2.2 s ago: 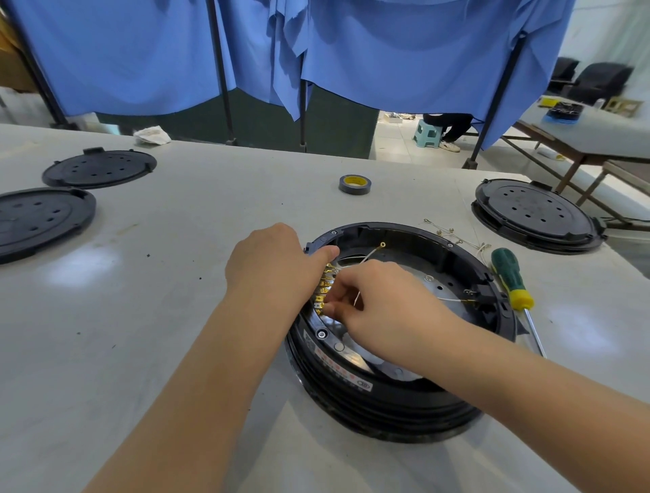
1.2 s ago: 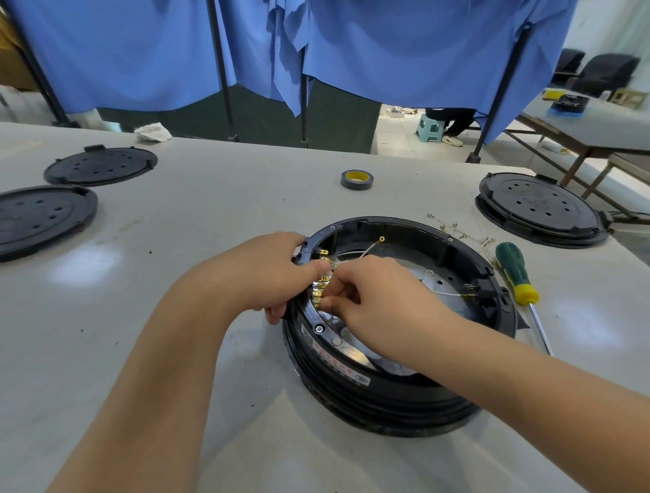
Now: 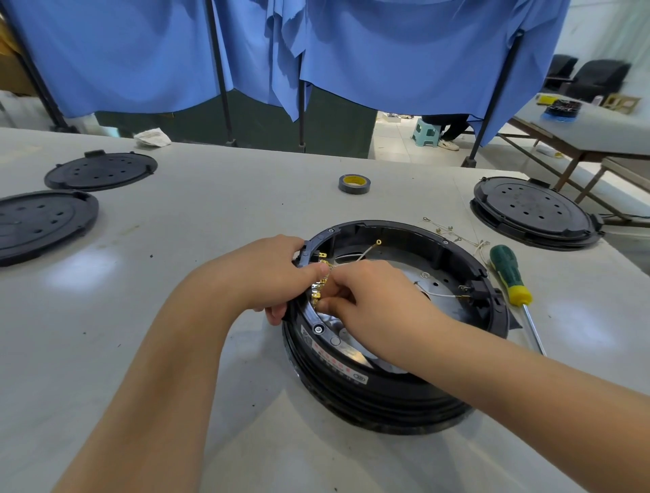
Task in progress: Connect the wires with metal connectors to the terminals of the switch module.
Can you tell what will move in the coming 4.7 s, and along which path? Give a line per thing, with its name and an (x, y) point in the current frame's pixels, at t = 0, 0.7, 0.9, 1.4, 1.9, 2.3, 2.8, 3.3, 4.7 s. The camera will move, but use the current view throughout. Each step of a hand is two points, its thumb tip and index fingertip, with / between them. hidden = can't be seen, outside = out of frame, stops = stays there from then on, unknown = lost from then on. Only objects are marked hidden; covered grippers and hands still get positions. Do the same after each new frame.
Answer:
white wire with brass connector: (322, 306) (348, 307) stops
short white wire with metal connectors: (445, 231) (445, 231) (445, 231) (457, 238) (430, 195) (392, 224) (370, 241) (368, 249) (374, 248)
left hand: (330, 263)/(317, 261) (328, 234)/(314, 215) (322, 243)/(330, 228) (322, 241)/(332, 229) (332, 229)/(330, 209) (369, 231)/(374, 221) (372, 238)/(369, 228) (369, 230)/(370, 227) (366, 242)/(374, 245)
right hand: (315, 298)/(317, 304) (397, 231)/(403, 233) (458, 206)/(461, 207) (458, 241)/(456, 244) (461, 186)/(452, 191) (416, 214)/(405, 219) (372, 228)/(369, 236) (374, 241)/(377, 252) (377, 230)/(375, 236)

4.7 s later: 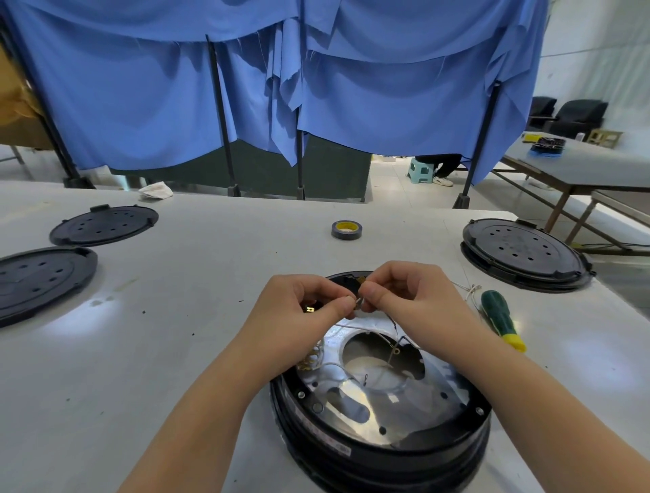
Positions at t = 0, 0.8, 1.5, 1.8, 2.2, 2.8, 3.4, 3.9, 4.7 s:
short white wire with metal connectors: (359, 303) (339, 322) (348, 327) (345, 326) (327, 322) (325, 322) (329, 323) (327, 319) (319, 326)
left hand: (351, 298)/(358, 301) (311, 290)/(280, 314) (311, 290)/(278, 322) (311, 289)/(281, 322) (312, 289)/(275, 320) (312, 289)/(278, 321) (312, 289)/(276, 319) (313, 290)/(276, 322) (312, 290)/(274, 313)
right hand: (361, 285)/(358, 293) (322, 306)/(323, 313) (318, 306)/(319, 312) (321, 307)/(319, 311) (316, 303)/(315, 311) (317, 303)/(315, 313) (316, 304)/(314, 312) (314, 326)/(311, 321) (315, 319)/(330, 324)

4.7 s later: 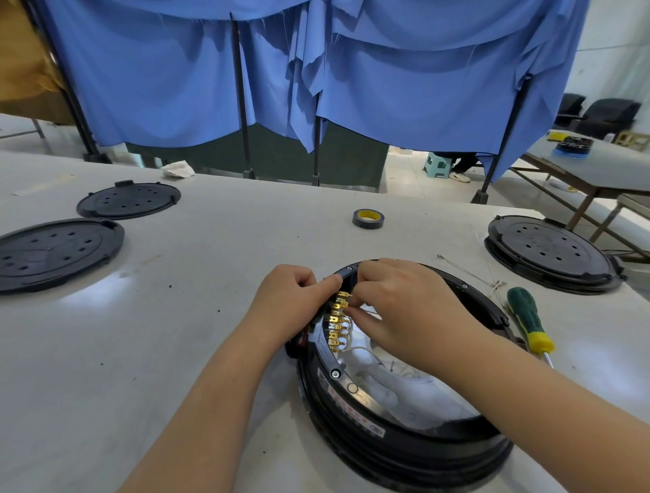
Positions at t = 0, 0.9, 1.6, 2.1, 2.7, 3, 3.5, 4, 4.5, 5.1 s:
short white wire with metal connectors: (348, 310) (347, 310) (345, 310) (344, 310) (340, 308) (341, 309) (375, 314) stops
long white wire with metal connectors: (467, 270) (467, 270) (467, 270) (467, 270) (467, 270) (467, 270) (467, 270) (467, 270) (486, 280) (391, 259)
left hand: (339, 275)/(302, 295) (341, 275)/(294, 302) (342, 276)/(296, 308) (342, 275)/(299, 311) (343, 277)/(297, 306) (341, 276)/(295, 305) (340, 276)/(335, 268) (340, 276)/(344, 272) (339, 276)/(344, 274) (344, 260)/(346, 222)
right hand: (345, 303)/(358, 309) (340, 301)/(349, 306) (340, 300)/(341, 303) (337, 302)/(341, 308) (333, 303)/(342, 313) (334, 305)/(340, 311) (399, 261)/(394, 261) (478, 281)/(477, 269) (478, 280)/(474, 271) (402, 276)/(411, 255)

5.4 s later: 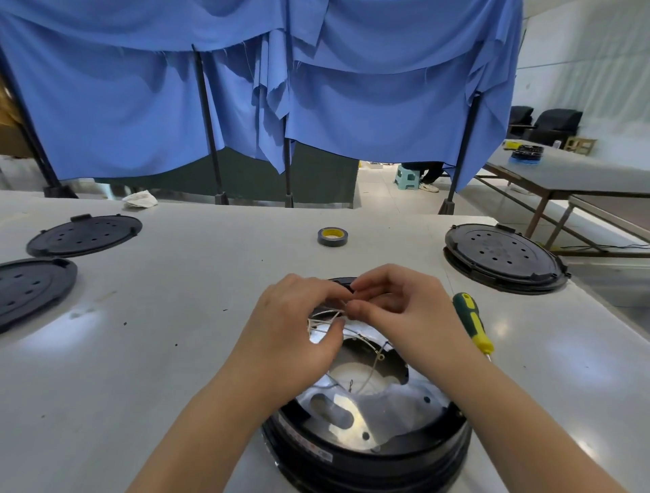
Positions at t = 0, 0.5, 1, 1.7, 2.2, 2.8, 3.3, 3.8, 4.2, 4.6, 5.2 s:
long white wire with metal connectors: (340, 308) (348, 309) (347, 313) (339, 324) (433, 328) (438, 349) (432, 319) (436, 302) (378, 282) (441, 330) (434, 349)
left hand: (342, 321)/(355, 300) (339, 308)/(351, 307) (343, 310)/(353, 307) (349, 315)/(357, 318) (426, 316)/(433, 321) (423, 340)/(430, 346) (422, 305)/(435, 309) (421, 286)/(433, 288) (345, 231)/(355, 234) (425, 323)/(436, 324) (416, 339)/(428, 344)
right hand: (345, 310)/(349, 291) (356, 310)/(351, 290) (349, 313)/(351, 300) (411, 291)/(398, 292) (426, 297)/(409, 292) stops

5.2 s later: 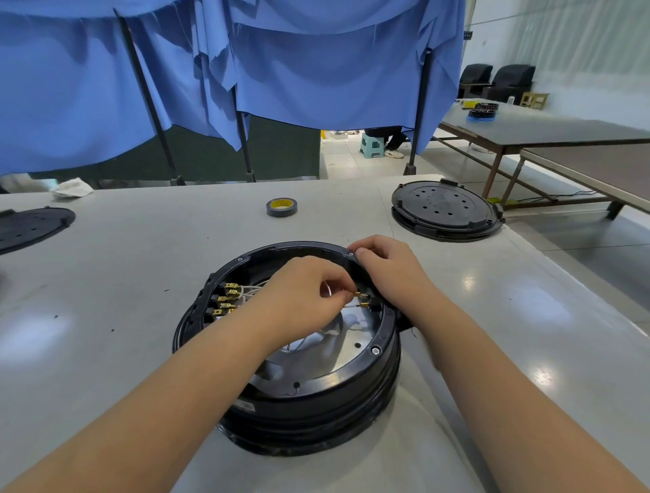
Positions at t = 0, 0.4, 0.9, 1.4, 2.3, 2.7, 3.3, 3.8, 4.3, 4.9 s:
long white wire with metal connectors: (345, 294) (347, 294) (346, 294) (346, 296) (358, 296) (358, 297) (357, 298) (359, 297) (309, 298) (309, 298)
left hand: (349, 291)/(359, 295) (351, 291)/(363, 294) (349, 289)/(361, 294) (351, 291)/(363, 294) (354, 289)/(357, 300) (353, 290)/(355, 299) (355, 286)/(357, 295) (356, 288)/(360, 294) (269, 237)/(279, 227) (258, 266)/(266, 255)
right hand: (359, 250)/(344, 250) (358, 250)/(344, 251) (359, 251)/(344, 250) (359, 251)/(344, 250) (358, 252)/(344, 249) (358, 250)/(343, 249) (358, 252)/(344, 248) (358, 252)/(344, 249) (401, 248)/(392, 247) (390, 275)/(384, 271)

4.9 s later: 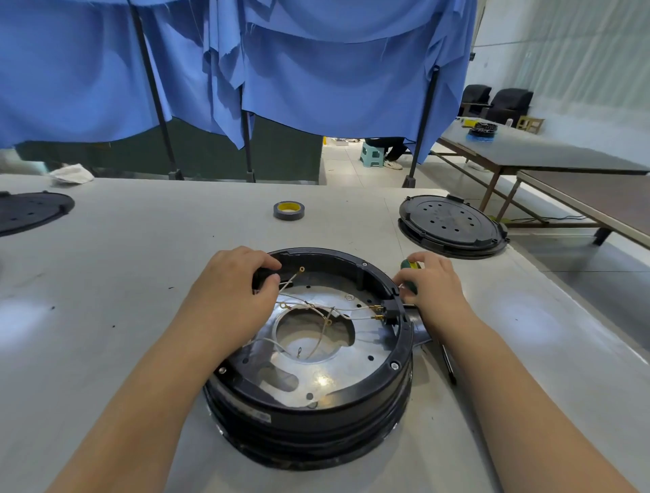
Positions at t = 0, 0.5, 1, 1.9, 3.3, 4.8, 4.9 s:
thin white wire with brass connector: (404, 288) (406, 281) (402, 265) (283, 309) (243, 316) (238, 317) (237, 317)
left hand: (272, 270)/(280, 259) (271, 268)/(280, 260) (272, 266)/(282, 257) (205, 292)/(235, 265) (218, 295)/(236, 270) (223, 303)/(241, 256) (223, 304)/(240, 256)
right hand: (398, 287)/(392, 283) (398, 265)/(396, 265) (398, 231)/(396, 226) (271, 315)/(264, 313) (239, 317)/(234, 319) (237, 315)/(224, 319) (236, 316)/(223, 322)

